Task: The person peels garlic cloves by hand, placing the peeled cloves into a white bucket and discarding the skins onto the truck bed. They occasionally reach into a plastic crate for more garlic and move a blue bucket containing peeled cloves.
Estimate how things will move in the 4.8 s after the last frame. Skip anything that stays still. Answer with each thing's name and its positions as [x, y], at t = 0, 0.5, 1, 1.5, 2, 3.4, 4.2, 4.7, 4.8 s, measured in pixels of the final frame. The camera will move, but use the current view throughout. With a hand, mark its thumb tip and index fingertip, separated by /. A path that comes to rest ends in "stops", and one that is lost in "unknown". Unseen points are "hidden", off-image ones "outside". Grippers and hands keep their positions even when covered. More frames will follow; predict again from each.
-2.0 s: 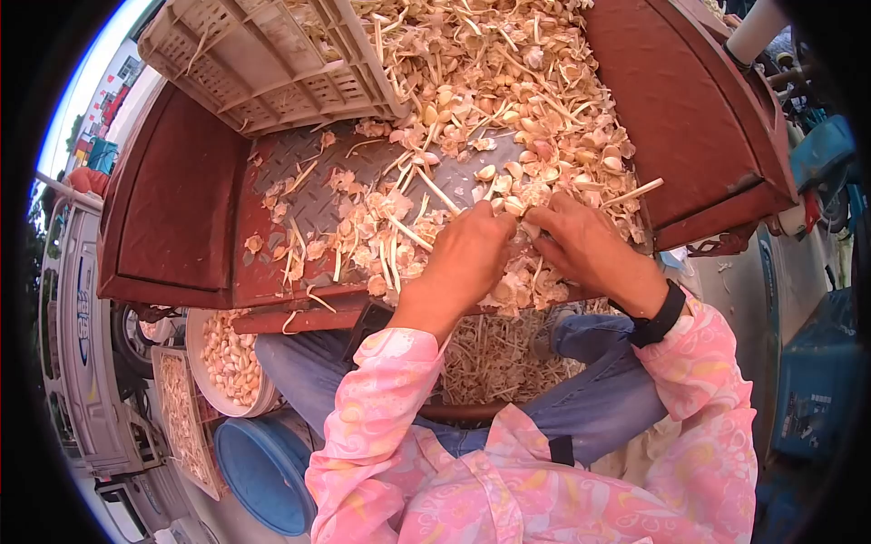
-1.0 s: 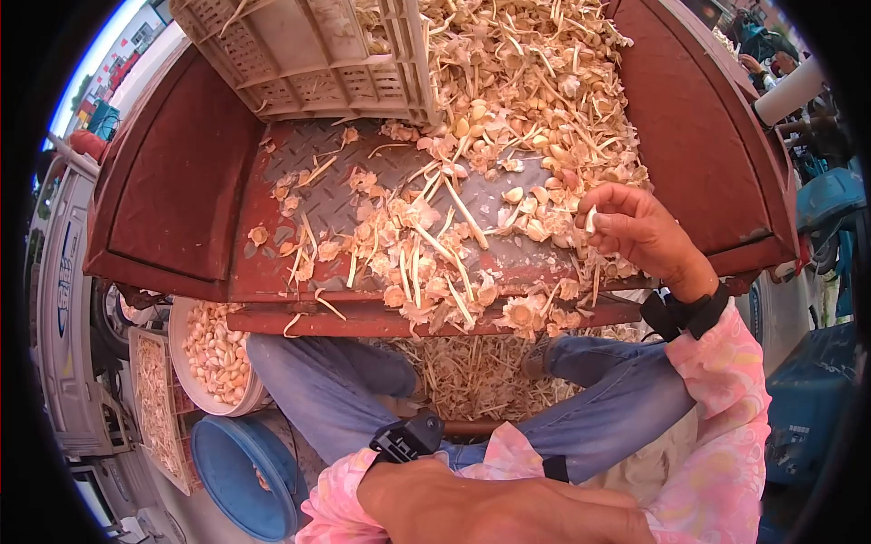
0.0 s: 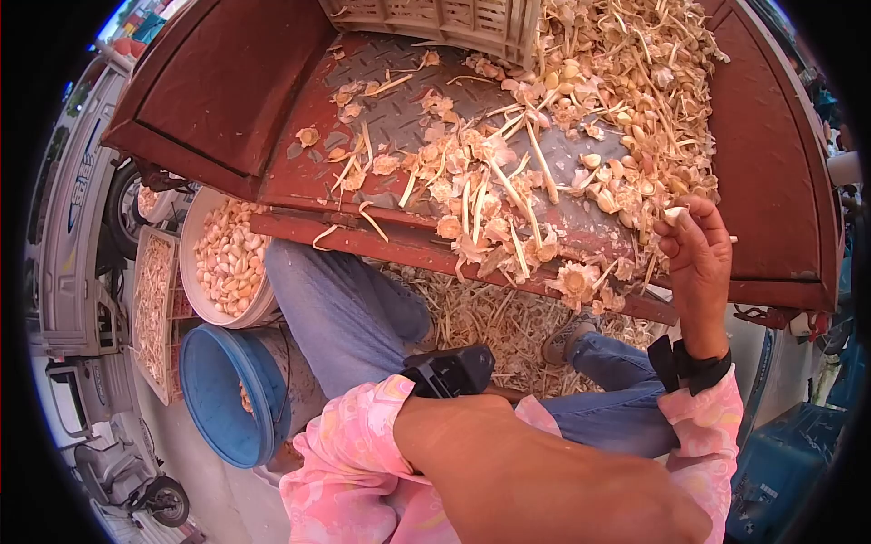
small white garlic clove: [675, 214] [641, 213] hidden hidden hidden hidden hidden hidden hidden
pale garlic clove: hidden hidden hidden [590, 179] [613, 203] [570, 241] [251, 271] hidden hidden
small garlic clove: hidden hidden hidden hidden hidden hidden hidden [597, 180] [588, 199]
left hand: outside [598, 228]/[597, 241] [242, 191]/[269, 190] [498, 197]/[494, 175] [561, 193]/[567, 166] [555, 215]/[559, 242] [226, 235]/[249, 246] [501, 209]/[502, 185] [567, 211]/[579, 200]
right hand: [685, 216]/[683, 200] [651, 217]/[650, 202] [610, 183]/[601, 173] [595, 174]/[578, 195] [626, 197]/[607, 242] [594, 259]/[587, 259] [629, 219]/[627, 206] [593, 193]/[590, 182] [592, 207]/[590, 188]

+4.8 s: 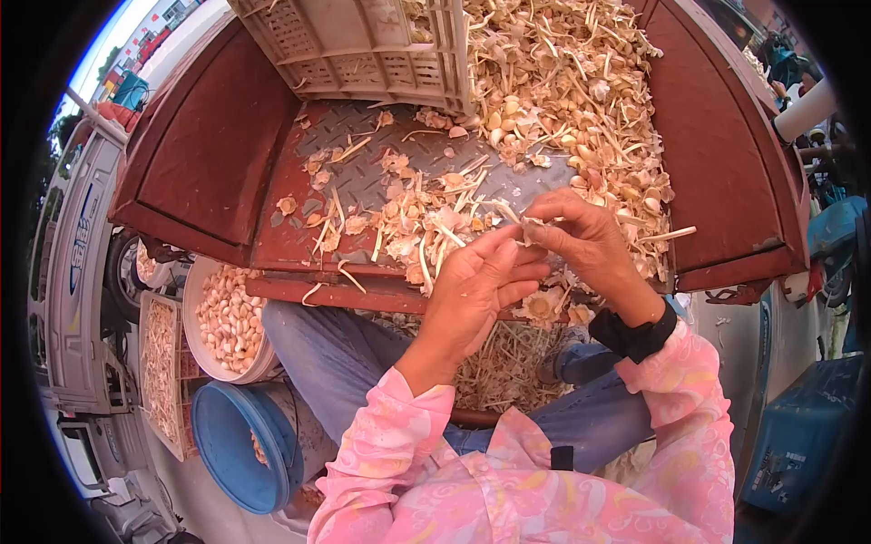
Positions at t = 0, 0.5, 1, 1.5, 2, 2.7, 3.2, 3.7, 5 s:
small garlic clove: [528, 228] [524, 265] hidden hidden hidden hidden hidden hidden hidden
pale garlic clove: hidden hidden [564, 213] [501, 290] [512, 307] hidden hidden hidden hidden
pinkish garlic clove: hidden hidden hidden [532, 253] [532, 253] [526, 249] [523, 253] [348, 269] hidden
left hand: [506, 244]/[521, 230] [509, 273]/[519, 254] [208, 321]/[210, 307] [493, 299]/[498, 277] [498, 310]/[508, 294] [351, 275]/[347, 249] [530, 255]/[531, 239] [350, 271]/[348, 244] [563, 335]/[597, 341]
right hand: [533, 234]/[529, 218] [541, 231]/[530, 239] [576, 248]/[575, 235] [525, 301]/[523, 286] [530, 313]/[537, 309] [541, 258]/[536, 245] [534, 261]/[534, 242] [583, 226]/[579, 216] [578, 207]/[578, 201]

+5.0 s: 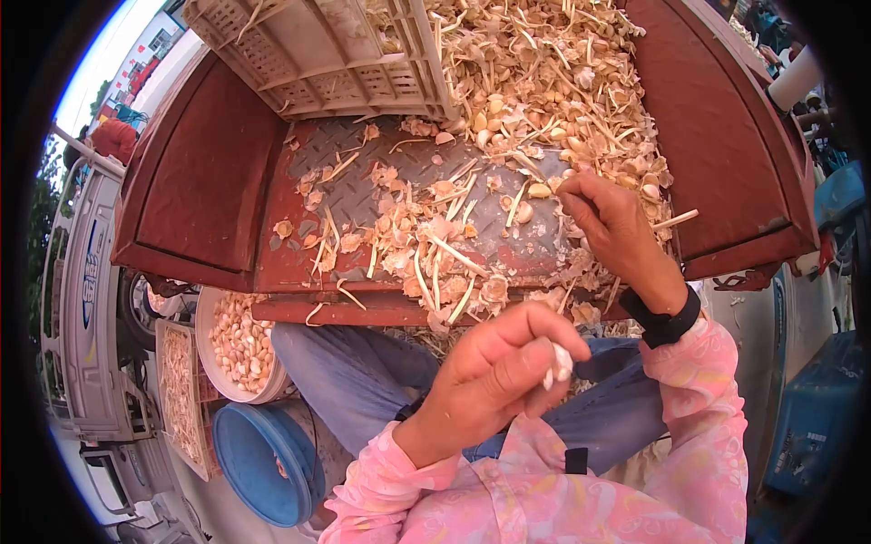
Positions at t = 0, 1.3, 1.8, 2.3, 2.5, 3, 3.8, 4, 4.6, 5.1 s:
white garlic clove: [559, 362] [499, 264] [505, 271] [526, 339] [271, 299] hidden hidden hidden hidden hidden
long white garlic clove: hidden hidden hidden hidden hidden hidden hidden hidden [571, 242] [606, 280]
left hand: [545, 351]/[585, 353] [487, 260]/[506, 253] [510, 272]/[509, 257] [508, 339]/[534, 323] [261, 301]/[268, 281] [445, 283]/[439, 249] [245, 320]/[250, 306] [211, 405]/[214, 404] [374, 256]/[359, 223] [534, 337]/[537, 304]
right hand: [568, 205]/[569, 198] [513, 267]/[504, 252] [533, 280]/[538, 276] [554, 249]/[567, 251] [564, 194]/[570, 195] [514, 252]/[507, 236] [591, 192]/[585, 185] [581, 200]/[582, 196] [580, 247]/[568, 236] [719, 535]/[714, 537]

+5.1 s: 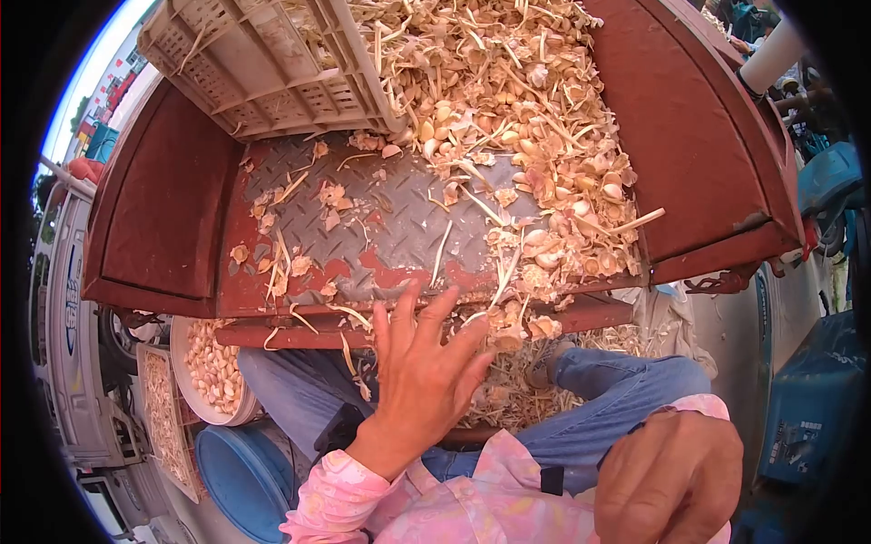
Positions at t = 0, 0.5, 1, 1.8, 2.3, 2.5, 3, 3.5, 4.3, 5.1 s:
long white garlic clove: [537, 306] [584, 380] [641, 486] [498, 238] hidden hidden hidden hidden hidden hidden
garlic clove with loose skin: hidden hidden [426, 224] [449, 295] hidden hidden hidden hidden hidden hidden
plump garlic clove: hidden hidden [550, 251] [550, 251] [550, 251] [549, 239] [514, 251] [457, 264] [526, 461] [520, 382]
left hand: [482, 358]/[482, 324] [501, 252]/[499, 230] [413, 245]/[424, 227] [431, 288]/[450, 277] outside outside [465, 289]/[487, 276] [457, 272]/[457, 252] [514, 477]/[574, 376] [530, 413]/[495, 286]
right hand: outside outside [673, 466]/[636, 470] [482, 237]/[481, 244] [538, 216]/[549, 214] [549, 249]/[561, 241] [513, 260]/[513, 245] [485, 279]/[479, 259] [503, 240]/[514, 236] [551, 186]/[535, 193]

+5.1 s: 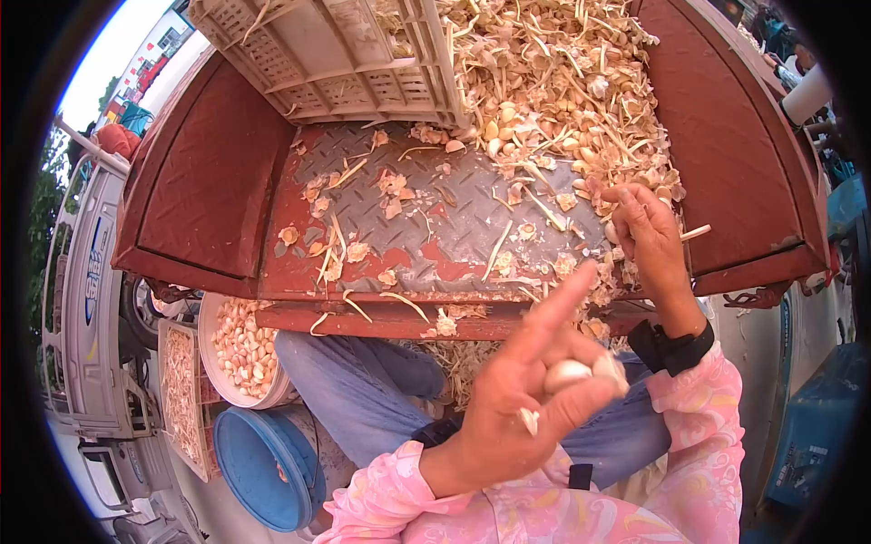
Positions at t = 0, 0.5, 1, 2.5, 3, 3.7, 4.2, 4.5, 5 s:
cream garlic clove: hidden hidden hidden hidden hidden [551, 199] [504, 252] [510, 265] hidden
left hand: [614, 401]/[583, 284] [508, 282]/[536, 279] [213, 319]/[219, 313] [245, 405]/[248, 390] [281, 532]/[273, 531] [545, 232]/[539, 217] [490, 250]/[495, 236] [501, 254]/[512, 250] [474, 227]/[483, 218]
right hand: [618, 196]/[601, 201] [512, 331]/[519, 298] [589, 216]/[588, 195] [572, 201]/[564, 176] [550, 238]/[535, 208] [583, 224]/[573, 210] [525, 259]/[520, 233] [515, 267]/[529, 260] [536, 224]/[542, 214]

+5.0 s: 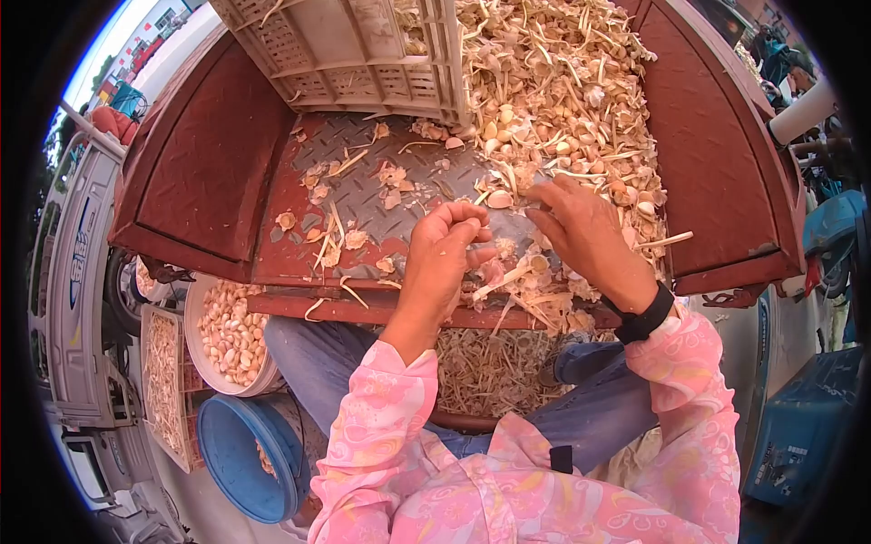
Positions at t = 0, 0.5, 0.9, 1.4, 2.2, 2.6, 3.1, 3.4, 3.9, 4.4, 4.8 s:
brownish garlic clove: hidden hidden hidden hidden hidden [512, 252] [490, 272] [473, 271] [229, 500] hidden hidden
papery garlic clove: hidden hidden hidden hidden hidden hidden hidden hidden hidden [499, 236] [511, 261]
left hand: [474, 220]/[482, 212] [500, 234]/[492, 214] [494, 253]/[489, 236] [498, 301]/[523, 292] outside [268, 311]/[262, 295] [480, 271]/[491, 259] [451, 268]/[475, 267] [223, 501]/[230, 497] [215, 465]/[211, 456] [505, 258]/[498, 238]
right hand: [531, 220]/[537, 211] [516, 229]/[512, 220] [561, 233]/[553, 215] [537, 239]/[553, 238] [526, 235]/[537, 235] [515, 232]/[524, 244] [506, 237]/[512, 272] [540, 215]/[548, 215] [535, 211]/[527, 193] [508, 224]/[508, 231] [505, 234]/[512, 250]

